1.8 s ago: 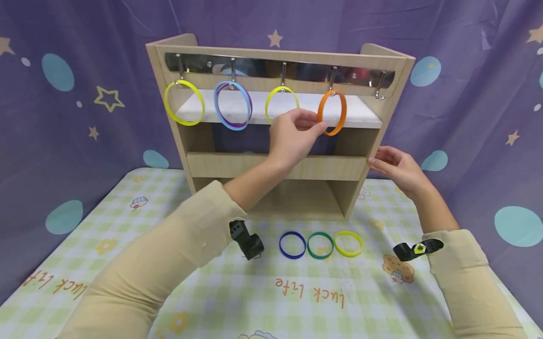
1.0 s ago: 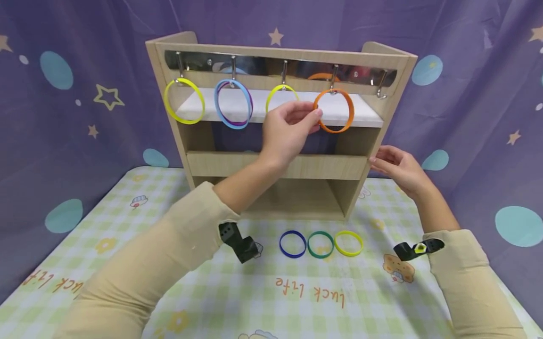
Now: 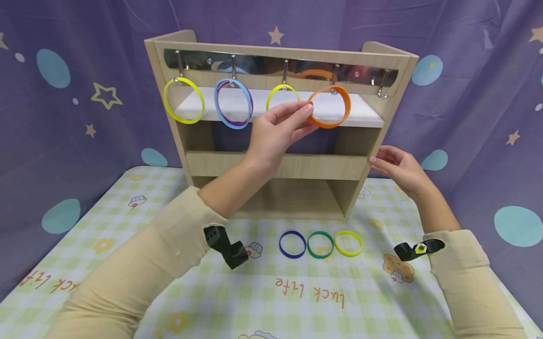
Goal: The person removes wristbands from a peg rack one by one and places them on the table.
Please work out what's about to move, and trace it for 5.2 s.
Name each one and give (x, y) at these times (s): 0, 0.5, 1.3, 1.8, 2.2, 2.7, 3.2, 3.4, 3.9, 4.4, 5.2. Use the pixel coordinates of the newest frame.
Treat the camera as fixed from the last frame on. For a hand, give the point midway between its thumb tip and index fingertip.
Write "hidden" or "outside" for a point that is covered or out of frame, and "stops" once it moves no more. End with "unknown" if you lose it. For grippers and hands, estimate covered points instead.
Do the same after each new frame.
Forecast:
orange wristband: (329, 106) (329, 129) (304, 178) (287, 195) (273, 212) (266, 233) (264, 242) stops
left hand: (305, 107) (303, 122) (283, 171) (268, 189) (256, 205) (250, 225) (248, 235) (249, 236) (250, 236) (250, 228) (263, 175)

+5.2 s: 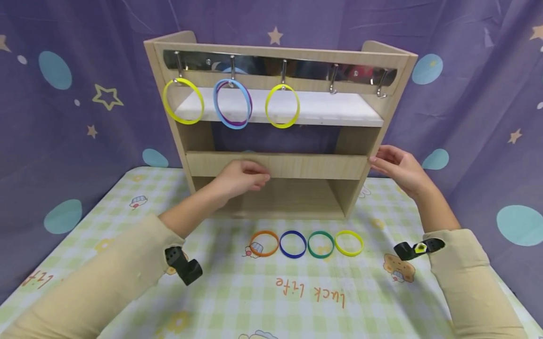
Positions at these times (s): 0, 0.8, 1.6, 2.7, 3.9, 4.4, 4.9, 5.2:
yellow wristband: (283, 105) (283, 105) (286, 107) (292, 152) (266, 197) (254, 211) (244, 226) (238, 234)
left hand: (263, 175) (268, 132) (274, 120) (272, 147) (247, 191) (238, 205) (230, 217) (226, 226)

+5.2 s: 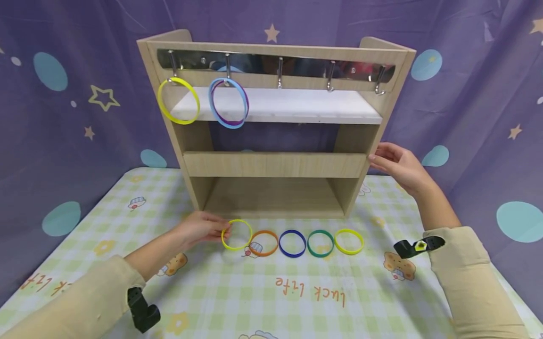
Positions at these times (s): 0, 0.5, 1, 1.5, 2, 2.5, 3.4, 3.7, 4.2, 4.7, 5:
light blue wristband: (228, 103) (228, 103) (228, 103) (228, 103) (228, 103) (228, 103) (228, 103) (230, 101) (231, 102) (230, 99) (232, 120)
left hand: (224, 226) (221, 232) (222, 235) (221, 235) (218, 234) (214, 210) (214, 130) (218, 122) (215, 112) (208, 100) (212, 116)

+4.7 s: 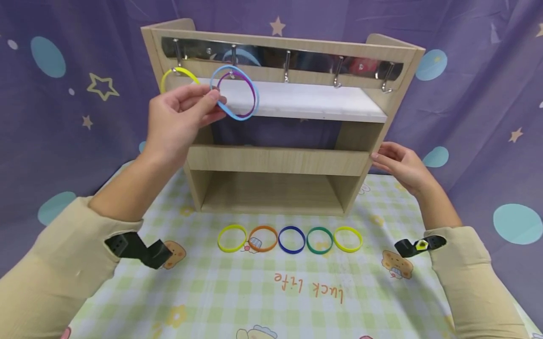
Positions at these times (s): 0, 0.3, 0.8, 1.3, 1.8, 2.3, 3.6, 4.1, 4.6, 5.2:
light blue wristband: (235, 92) (236, 114) (235, 161) (235, 191) (226, 205) (213, 221) (203, 239) stops
left hand: (214, 93) (218, 109) (217, 156) (219, 185) (210, 200) (198, 215) (187, 237) (185, 236) (181, 235) (176, 211)

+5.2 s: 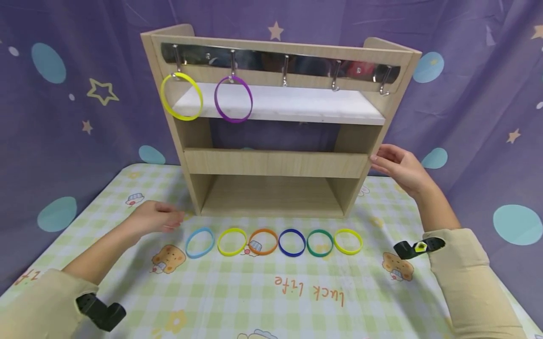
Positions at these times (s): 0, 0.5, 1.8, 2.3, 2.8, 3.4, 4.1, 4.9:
purple wristband: (233, 99) (233, 99) (235, 99) (240, 99) (238, 97) (236, 122) (231, 162) (208, 195)
left hand: (176, 214) (189, 175) (212, 111) (224, 112) (218, 99) (216, 120) (211, 155) (188, 191)

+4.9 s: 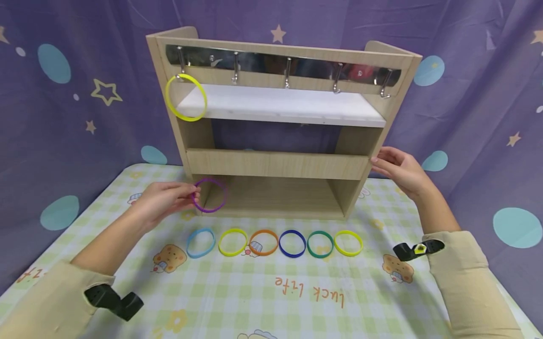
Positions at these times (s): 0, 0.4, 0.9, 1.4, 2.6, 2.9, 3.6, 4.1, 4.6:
purple wristband: (210, 195) (194, 212) (175, 227) (172, 237) (171, 242) stops
left hand: (190, 190) (175, 206) (157, 222) (154, 233) (159, 214) (170, 191) (178, 121) (171, 103) (167, 105)

